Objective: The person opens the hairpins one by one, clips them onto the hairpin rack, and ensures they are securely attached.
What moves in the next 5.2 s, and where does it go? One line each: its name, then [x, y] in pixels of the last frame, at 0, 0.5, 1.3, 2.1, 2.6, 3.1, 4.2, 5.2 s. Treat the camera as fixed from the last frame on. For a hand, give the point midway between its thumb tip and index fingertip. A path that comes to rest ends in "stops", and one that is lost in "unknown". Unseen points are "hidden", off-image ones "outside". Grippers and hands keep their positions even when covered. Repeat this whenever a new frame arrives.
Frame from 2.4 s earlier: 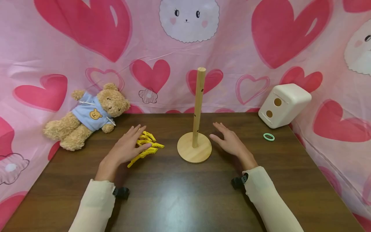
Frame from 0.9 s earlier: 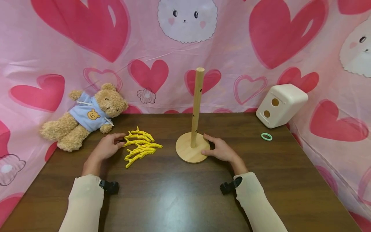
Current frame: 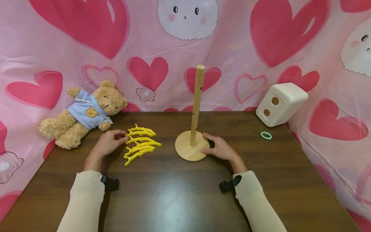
yellow hair clip: [141, 140] [142, 139] [141, 136] [145, 128] [156, 125] [158, 127] [174, 120] [189, 121]
left hand: [126, 137] [128, 140] [128, 137] [132, 130] [142, 129] [145, 126] [162, 122] [179, 123]

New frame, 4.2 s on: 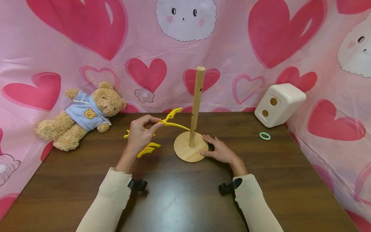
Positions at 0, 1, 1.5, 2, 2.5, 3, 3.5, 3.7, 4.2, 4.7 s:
yellow hair clip: [172, 121] [188, 122] [192, 124] stops
left hand: [161, 123] [177, 124] [181, 125] [180, 127] [176, 126] [161, 127] [141, 130] [135, 133] [130, 150] [130, 155]

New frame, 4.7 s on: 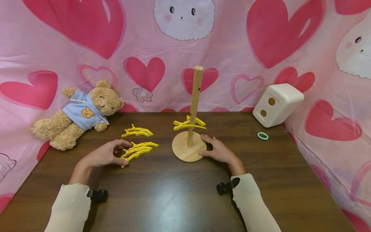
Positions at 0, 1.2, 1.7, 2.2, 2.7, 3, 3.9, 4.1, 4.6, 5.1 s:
yellow hair clip: [137, 150] [140, 142] [140, 143] [138, 138] [142, 131] [147, 127] [156, 118] [161, 117] [175, 117] [186, 120]
yellow hair clip: [144, 144] [146, 138] [150, 137] stops
left hand: [128, 155] [126, 146] [127, 149] [125, 138] [129, 135] [133, 131] [142, 123] [146, 121] [162, 121] [173, 123]

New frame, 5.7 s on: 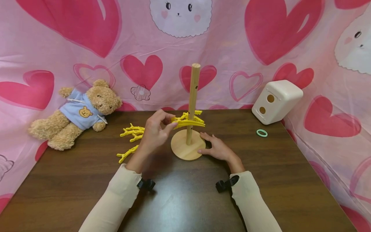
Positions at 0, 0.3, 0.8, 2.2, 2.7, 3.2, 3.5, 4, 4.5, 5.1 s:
yellow hair clip: [128, 153] [128, 153] [128, 153] [128, 153] [128, 153] [128, 153] [128, 153] [133, 152] [134, 150] [139, 138]
left hand: [176, 122] [176, 122] [176, 122] [131, 132] [126, 143] [124, 151] [124, 156] [124, 159] [120, 156] [124, 139]

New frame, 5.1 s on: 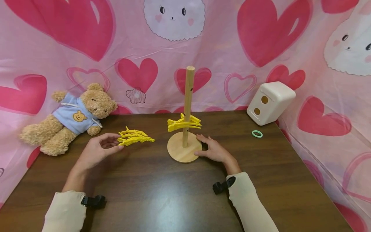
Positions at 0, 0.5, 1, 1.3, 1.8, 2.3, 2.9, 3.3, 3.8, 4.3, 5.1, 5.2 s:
yellow hair clip: [133, 139] [139, 129] [140, 121] [145, 117] [162, 112] [176, 113] [183, 115] [184, 117] stops
left hand: [119, 142] [123, 134] [126, 127] [131, 123] [149, 119] [162, 118] [169, 121] [171, 122] [171, 122] [171, 121] [141, 124] [137, 124]

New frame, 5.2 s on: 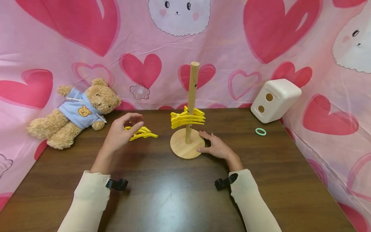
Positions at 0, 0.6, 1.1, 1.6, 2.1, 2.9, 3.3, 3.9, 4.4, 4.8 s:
yellow hair clip: [144, 135] [144, 135] [144, 135] [144, 136] [144, 134] [146, 123] [146, 116] [150, 113] [155, 111] [160, 106]
left hand: [141, 120] [134, 132] [134, 136] [133, 139] [131, 136] [133, 123] [133, 120] [137, 118] [141, 113] [146, 110]

